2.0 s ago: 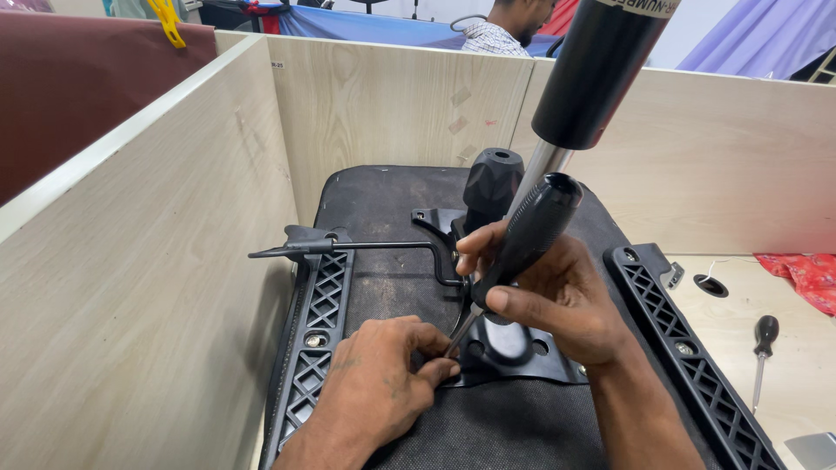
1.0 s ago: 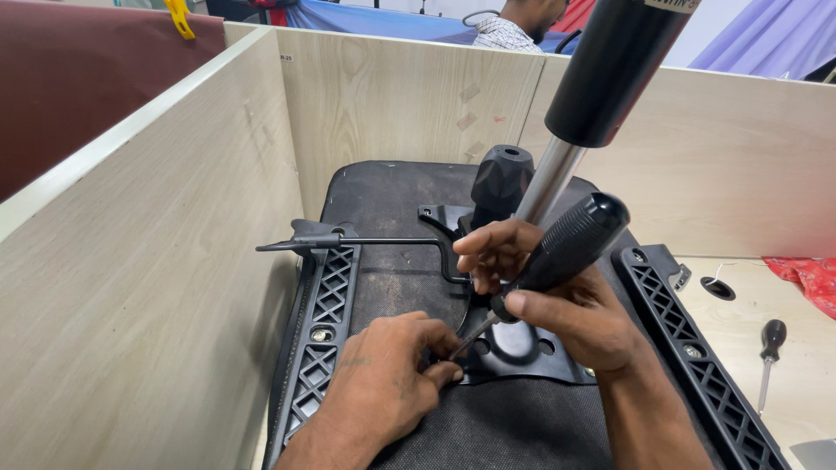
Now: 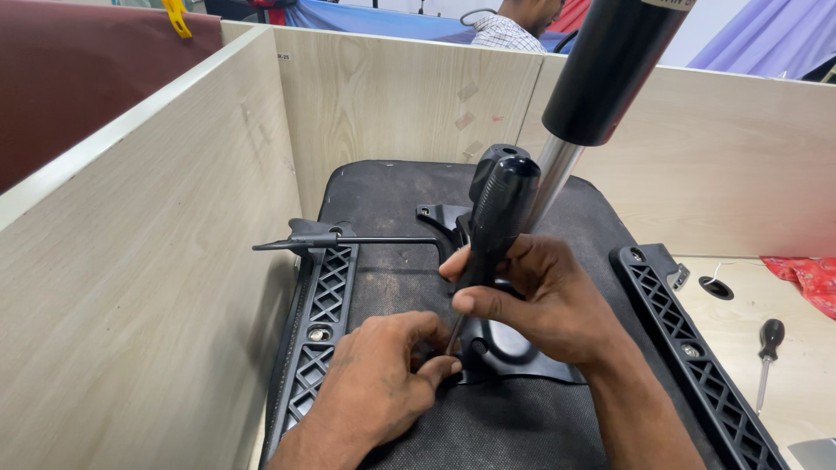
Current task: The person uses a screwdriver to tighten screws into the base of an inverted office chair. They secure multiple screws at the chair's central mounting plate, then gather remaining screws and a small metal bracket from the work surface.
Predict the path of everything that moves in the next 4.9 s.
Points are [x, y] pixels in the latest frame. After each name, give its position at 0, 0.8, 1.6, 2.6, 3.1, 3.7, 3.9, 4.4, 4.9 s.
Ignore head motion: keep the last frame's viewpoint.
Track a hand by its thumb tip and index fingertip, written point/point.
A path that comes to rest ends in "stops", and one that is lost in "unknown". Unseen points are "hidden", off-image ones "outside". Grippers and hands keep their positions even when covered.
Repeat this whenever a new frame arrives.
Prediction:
large black-handled screwdriver: [490, 239] [479, 240] [526, 256] [505, 250] [502, 244] [498, 244] [496, 241] [496, 247] [491, 246]
right hand: [452, 302]/[450, 271] [458, 305]/[450, 259] [493, 289]/[474, 248] [481, 310]/[462, 265] [463, 307]/[475, 267] [483, 303]/[463, 256] [476, 301]/[465, 262] [460, 319]/[467, 279] [479, 303]/[466, 258]

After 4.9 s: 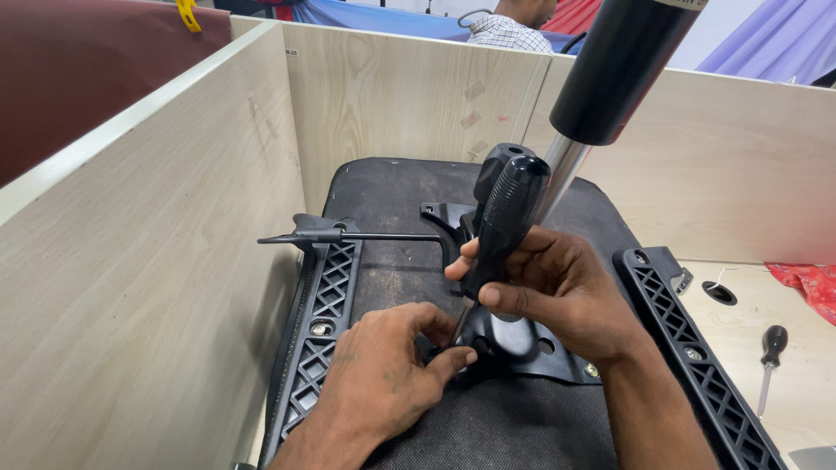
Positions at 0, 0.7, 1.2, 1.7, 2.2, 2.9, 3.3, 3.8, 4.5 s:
large black-handled screwdriver: [496, 242] [495, 229] [484, 230] [504, 232] [497, 235] [477, 232] [464, 231] [500, 234] [469, 228]
left hand: [474, 362]/[452, 344] [465, 347]/[456, 336] [465, 348]/[453, 339] [465, 347]/[457, 340] [462, 353]/[450, 349] [458, 360]/[452, 349] [473, 343]/[452, 336] [465, 348]/[458, 339] [459, 353]/[447, 342]
right hand: [484, 298]/[471, 253] [470, 299]/[470, 248] [476, 288]/[460, 236] [485, 283]/[465, 236] [475, 293]/[465, 253] [471, 283]/[454, 236] [463, 282]/[453, 250] [459, 287]/[469, 249] [469, 275]/[452, 243]

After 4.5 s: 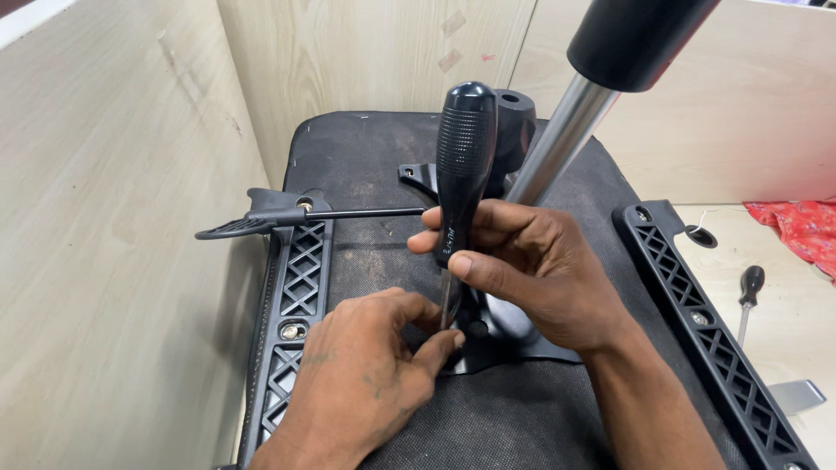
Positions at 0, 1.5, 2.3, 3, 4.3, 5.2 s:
large black-handled screwdriver: [457, 205] [494, 221] [502, 223] [448, 212] [488, 217] [483, 217]
right hand: [460, 263]/[437, 222] [435, 293]/[468, 271] [433, 290]/[489, 274] [458, 288]/[439, 242] [435, 292]/[461, 249] [441, 289]/[457, 243]

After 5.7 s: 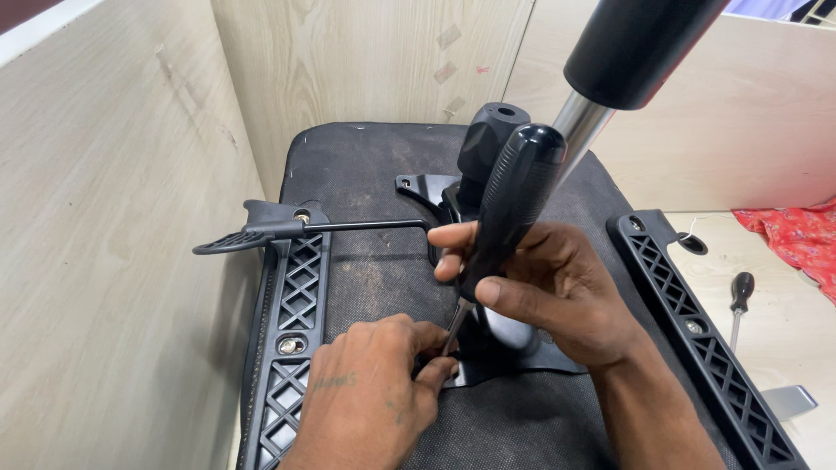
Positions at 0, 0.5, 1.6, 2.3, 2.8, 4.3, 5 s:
large black-handled screwdriver: [499, 232] [494, 236] [498, 235] [508, 240] [502, 241] [481, 228] [486, 233]
left hand: [449, 369]/[442, 353] [459, 363]/[443, 350] [462, 355]/[447, 345] [457, 360]/[446, 348] [454, 367]/[445, 356] stops
right hand: [483, 295]/[451, 244] [439, 312]/[472, 286] [466, 311]/[464, 261] [495, 313]/[455, 250] [455, 317]/[479, 283] [482, 307]/[448, 243] [454, 315]/[463, 261]

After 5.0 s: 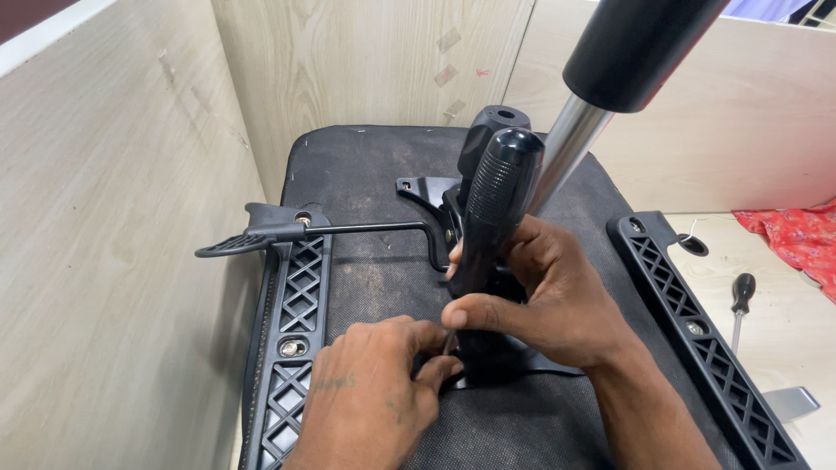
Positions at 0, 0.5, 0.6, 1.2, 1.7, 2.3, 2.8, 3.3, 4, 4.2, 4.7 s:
large black-handled screwdriver: [483, 235] [485, 235] [478, 232] [496, 238] [497, 236] [479, 234] [481, 239] [473, 245] [459, 233] [487, 246] [490, 241]
right hand: [452, 317]/[460, 263] [474, 297]/[449, 248] [468, 299]/[452, 251] [479, 304]/[450, 252] [440, 311]/[466, 278] [472, 302]/[452, 256] [461, 311]/[450, 263] [473, 309]/[451, 267] [433, 298]/[457, 162] [444, 295]/[556, 81] [470, 280]/[513, 112]

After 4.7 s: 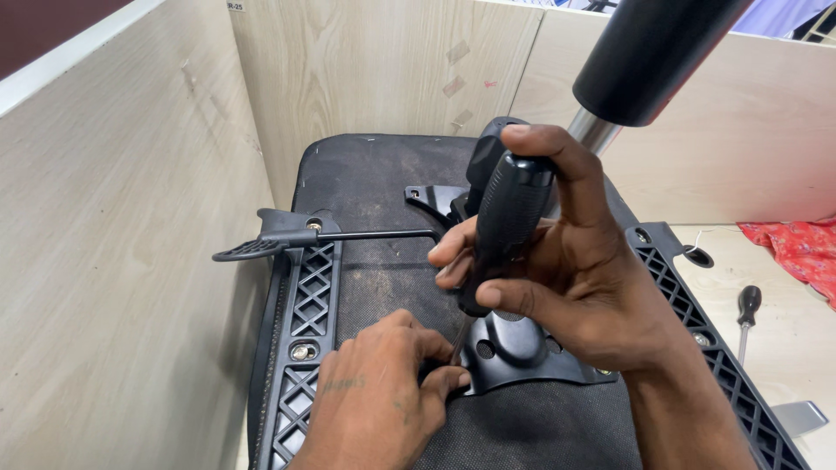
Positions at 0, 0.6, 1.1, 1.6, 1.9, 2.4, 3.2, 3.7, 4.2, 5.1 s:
large black-handled screwdriver: [495, 251] [491, 250] [488, 255] [513, 265] [502, 258] [507, 259] [490, 255] [473, 271] [487, 269] [482, 251]
left hand: [463, 384]/[447, 372] [458, 380]/[442, 370] [456, 381]/[442, 377] [452, 380]/[445, 373] [456, 382]/[448, 375] [443, 389]/[437, 385] [459, 384]/[435, 374] [435, 369]/[440, 374] [449, 367]/[451, 373] [451, 370]/[442, 373]
right hand: [476, 289]/[517, 129] [452, 284]/[499, 139] [482, 265]/[490, 145] [615, 122]/[535, 231] [605, 134]/[495, 223] [604, 142]/[524, 247] [580, 148]/[476, 236] [572, 167]/[463, 274] [589, 199]/[466, 267] [568, 151]/[463, 231]

